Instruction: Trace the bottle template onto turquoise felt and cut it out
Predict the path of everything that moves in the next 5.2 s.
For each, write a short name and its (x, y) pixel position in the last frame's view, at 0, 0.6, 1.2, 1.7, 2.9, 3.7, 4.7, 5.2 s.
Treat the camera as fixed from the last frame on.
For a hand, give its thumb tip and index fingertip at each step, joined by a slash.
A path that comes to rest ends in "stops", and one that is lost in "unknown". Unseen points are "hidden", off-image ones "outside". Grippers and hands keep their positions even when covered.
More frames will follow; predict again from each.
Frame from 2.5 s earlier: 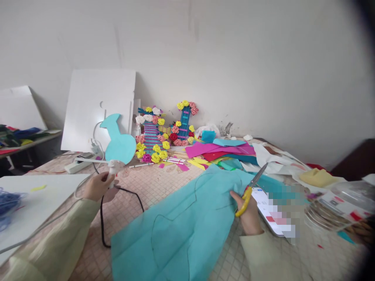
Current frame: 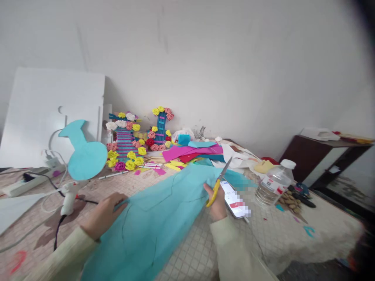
turquoise felt sheet with traced outline: (158, 212) (174, 169) (171, 180) (170, 180) (170, 177) (173, 174) (172, 179) (169, 180)
scissors with yellow and red handles: (219, 181) (221, 173) (215, 190) (196, 197) (184, 200) (184, 198) (177, 221) (165, 219)
right hand: (205, 184)/(209, 180) (211, 170)/(211, 172) (202, 188)/(206, 194) (182, 201)/(186, 206) (172, 205)/(170, 214) (172, 203)/(169, 214) (173, 230)/(172, 247) (162, 234)/(160, 246)

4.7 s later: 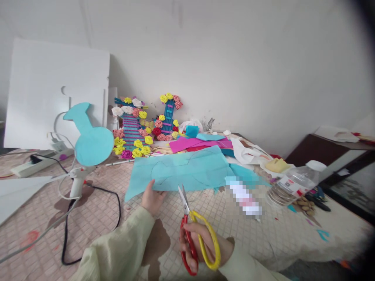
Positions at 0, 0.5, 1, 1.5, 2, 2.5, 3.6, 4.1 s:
turquoise felt sheet with traced outline: (182, 172) (179, 172) (176, 173) (173, 175) stops
scissors with yellow and red handles: (189, 216) (176, 213) (175, 208) (176, 210) (176, 209) stops
right hand: (186, 226)/(184, 241) (174, 227)/(171, 239) (170, 225)/(177, 236) (172, 222)/(181, 241) (171, 221)/(181, 238) (173, 219)/(178, 235) (176, 215)/(181, 233) (176, 214)/(183, 232)

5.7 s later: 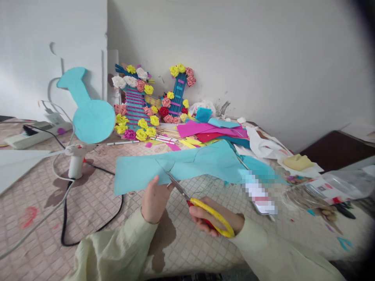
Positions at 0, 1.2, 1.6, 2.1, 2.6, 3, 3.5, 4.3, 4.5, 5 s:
turquoise felt sheet with traced outline: (179, 165) (179, 166) (178, 167) (180, 167) (179, 170) (180, 174) stops
scissors with yellow and red handles: (189, 201) (187, 202) (185, 202) (187, 204) (185, 207) (185, 209) (184, 211) (183, 212) stops
left hand: (159, 173)/(166, 164) (159, 175)/(164, 164) (158, 176)/(166, 168) (151, 171)/(158, 165) (152, 180)/(158, 171) (148, 189)/(154, 184) (145, 186)/(148, 175) (145, 188)/(148, 174) (145, 189)/(147, 174) (144, 190)/(146, 175)
right hand: (189, 207)/(197, 222) (189, 206)/(193, 225) (188, 207)/(192, 226) (190, 209)/(192, 228) (188, 213)/(190, 232) (188, 218)/(193, 237) (185, 219)/(193, 240) (184, 218)/(191, 240) (184, 219)/(191, 240) (184, 221)/(191, 243)

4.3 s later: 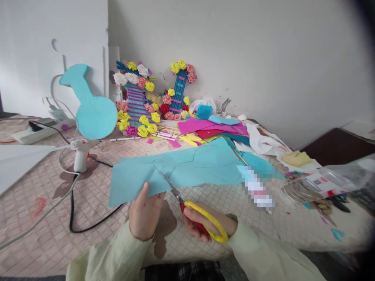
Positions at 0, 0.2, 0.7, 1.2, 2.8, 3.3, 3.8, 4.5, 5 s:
turquoise felt sheet with traced outline: (179, 168) (179, 168) (179, 169) (179, 170) (178, 172) (178, 176) (178, 178) (177, 180) (178, 183)
scissors with yellow and red handles: (183, 203) (183, 203) (183, 205) (183, 206) (181, 209) (183, 212) (185, 215) (186, 217) (188, 226)
left hand: (147, 180)/(150, 167) (147, 181)/(148, 167) (146, 182)/(148, 168) (146, 184)/(147, 170) (144, 188)/(148, 173) (148, 193)/(153, 176) (149, 194)/(155, 178) (148, 198)/(154, 181) (122, 220)/(138, 199)
right hand: (184, 208)/(191, 228) (184, 209)/(191, 228) (184, 210)/(191, 231) (185, 210)/(190, 232) (183, 213)/(190, 236) (185, 218)/(191, 242) (188, 222)/(192, 245) (188, 223)/(192, 248) (190, 231)/(196, 256)

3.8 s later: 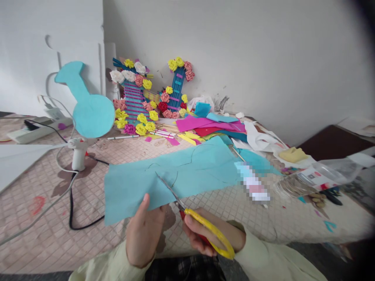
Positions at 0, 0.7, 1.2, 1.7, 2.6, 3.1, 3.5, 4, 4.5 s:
turquoise felt sheet with traced outline: (176, 175) (175, 176) (176, 179) (176, 188) (177, 190) (176, 190) stops
scissors with yellow and red handles: (183, 210) (184, 212) (186, 220) (191, 241) (190, 245) (188, 242) (187, 241) (185, 242) (185, 244)
left hand: (147, 191)/(153, 175) (146, 194)/(152, 177) (121, 216)/(137, 195) (117, 221)/(132, 211) (134, 224)/(142, 215) (136, 229)/(138, 224) (138, 240)/(146, 222) (145, 253)/(145, 255) (142, 253)/(146, 255)
right hand: (185, 216)/(190, 239) (185, 218)/(190, 241) (188, 225)/(194, 249) (195, 247)/(203, 273) (195, 243)/outside (189, 237)/(199, 276) (189, 233)/(197, 274) (186, 236)/(195, 279) (187, 239)/(194, 280)

